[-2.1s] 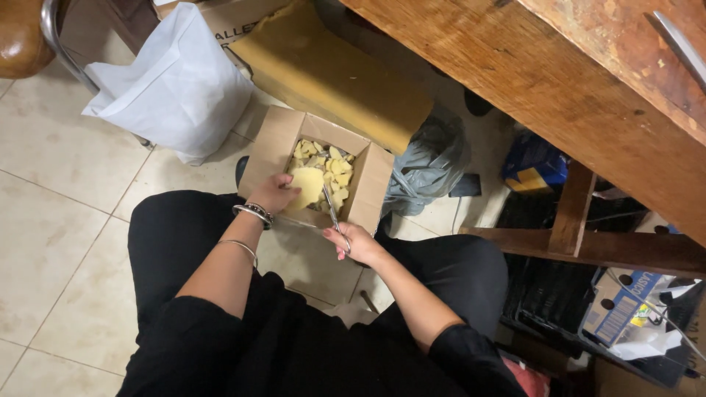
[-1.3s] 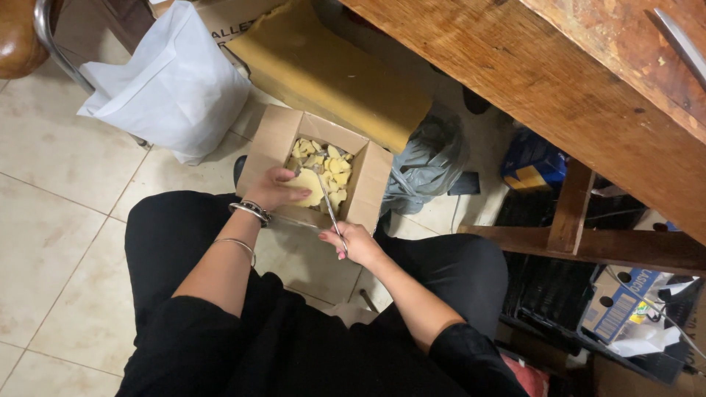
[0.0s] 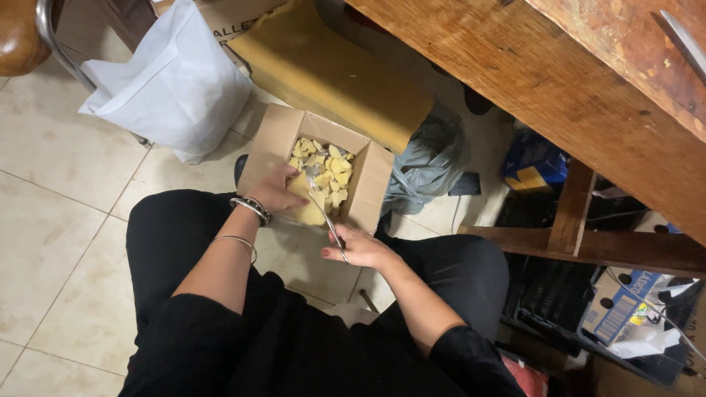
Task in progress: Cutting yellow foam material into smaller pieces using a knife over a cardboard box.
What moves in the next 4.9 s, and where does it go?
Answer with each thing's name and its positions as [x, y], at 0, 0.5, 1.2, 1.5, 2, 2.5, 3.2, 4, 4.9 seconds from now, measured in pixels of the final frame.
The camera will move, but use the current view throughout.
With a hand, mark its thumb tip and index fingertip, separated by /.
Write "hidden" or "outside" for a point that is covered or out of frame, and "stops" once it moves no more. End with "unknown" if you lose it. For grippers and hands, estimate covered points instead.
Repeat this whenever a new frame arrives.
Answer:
yellow foam piece: [306, 198] [299, 197] [304, 190] [305, 185] [308, 189] [311, 201] [313, 191] [320, 194] [318, 194]
left hand: [309, 204]/[299, 175] [307, 197]/[298, 176] [301, 185]/[290, 177] [301, 180]/[292, 173] [308, 187]/[301, 176] [313, 201]/[300, 185] [316, 185]/[309, 178] [326, 195]/[315, 187] [320, 192]/[315, 184]
right hand: [319, 252]/[331, 242] [324, 237]/[332, 237] [323, 232]/[333, 238] [325, 240]/[329, 245] [321, 234]/[329, 241] [321, 244]/[332, 245] [323, 240]/[325, 243] [324, 230]/[327, 235] [318, 235]/[327, 240]

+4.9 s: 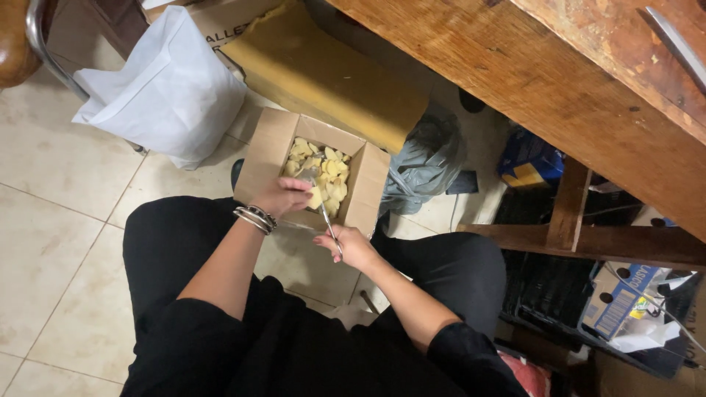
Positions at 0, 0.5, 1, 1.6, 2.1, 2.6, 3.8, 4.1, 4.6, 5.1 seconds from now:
metal scissors: [328, 221] [324, 220] [333, 210] [367, 196] [369, 192] [374, 183] [373, 182] [339, 207] [330, 206] [329, 208]
yellow foam piece: hidden hidden hidden outside outside outside [326, 189] [294, 174] [295, 180] [293, 182]
left hand: [315, 195]/[310, 187] [314, 198]/[312, 188] [308, 183]/[288, 187] outside outside [320, 44]/outside [331, 197]/[311, 187] [292, 180]/[270, 176] [297, 187]/[276, 181] [287, 180]/[270, 180]
right hand: [315, 239]/[324, 243] [318, 239]/[320, 243] [328, 226]/[331, 248] [351, 210]/[346, 216] [350, 209]/[359, 219] [363, 199]/[351, 200] [341, 188]/[345, 189] [329, 214]/[328, 225] [318, 217]/[321, 231] [321, 223]/[322, 232]

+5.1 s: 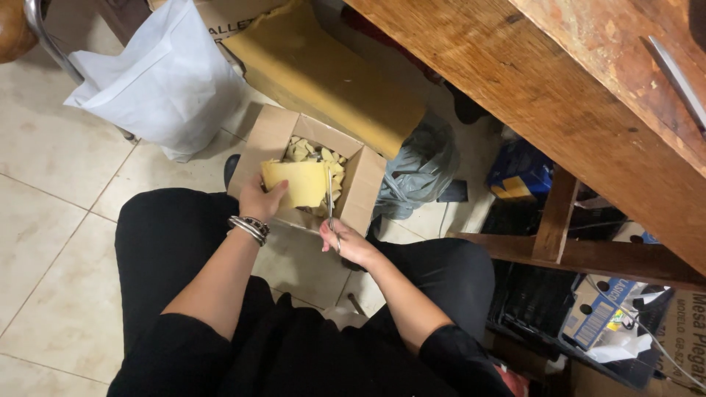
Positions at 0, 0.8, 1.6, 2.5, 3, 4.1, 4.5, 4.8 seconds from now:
metal scissors: [330, 211] [324, 217] [320, 221] [321, 221] [323, 218] [321, 219] [328, 213] [322, 217]
left hand: [289, 181]/[271, 180] [274, 173]/[263, 168] [292, 180]/[281, 174] [282, 178]/[272, 173] [273, 175]/[259, 167] [284, 182]/[265, 178] [297, 194]/[273, 179] [299, 192]/[278, 177]
right hand: [321, 226]/[321, 234] [317, 233]/[317, 239] [311, 246]/[319, 245] [313, 241]/[316, 244] [313, 234]/[316, 243] [313, 236]/[312, 241] [315, 227]/[319, 237] [312, 236]/[315, 238]

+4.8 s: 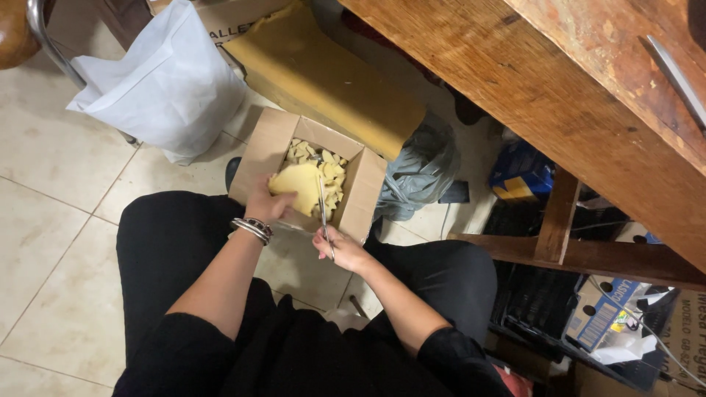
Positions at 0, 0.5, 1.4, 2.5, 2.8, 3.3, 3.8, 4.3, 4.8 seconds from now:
yellow foam piece: [297, 187] [302, 189] [292, 192] [291, 196] [296, 201] [296, 205] [294, 205] [298, 206] [293, 200]
left hand: [300, 194]/[278, 180] [305, 198]/[286, 186] [287, 187]/[271, 178] [302, 187]/[283, 181] [309, 194]/[295, 190] [308, 198]/[294, 194] [302, 195]/[294, 187] [306, 197]/[286, 189] [310, 201]/[288, 192]

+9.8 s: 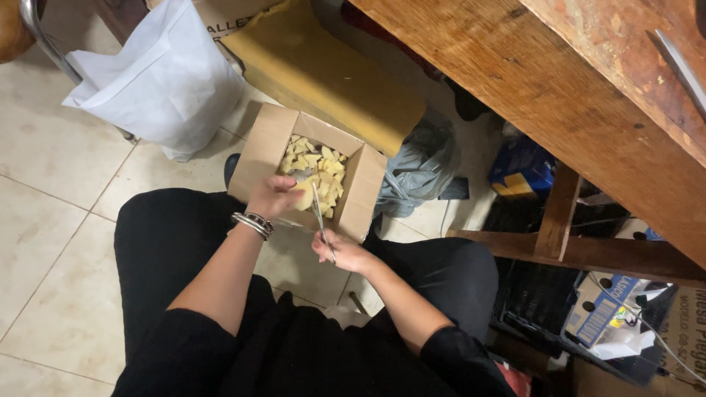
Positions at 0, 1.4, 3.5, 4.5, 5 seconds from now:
metal scissors: [320, 222] [318, 223] [325, 213] [383, 199] [375, 202]
yellow foam piece: hidden hidden outside outside [325, 36]
left hand: [306, 194]/[295, 184] [302, 202]/[298, 182] [286, 173]/[275, 172] outside [412, 119]/[401, 82]
right hand: [312, 242]/[315, 245] [310, 245]/[315, 245] [318, 226]/[321, 245] [364, 218]/[374, 220] [357, 223]/[355, 225]

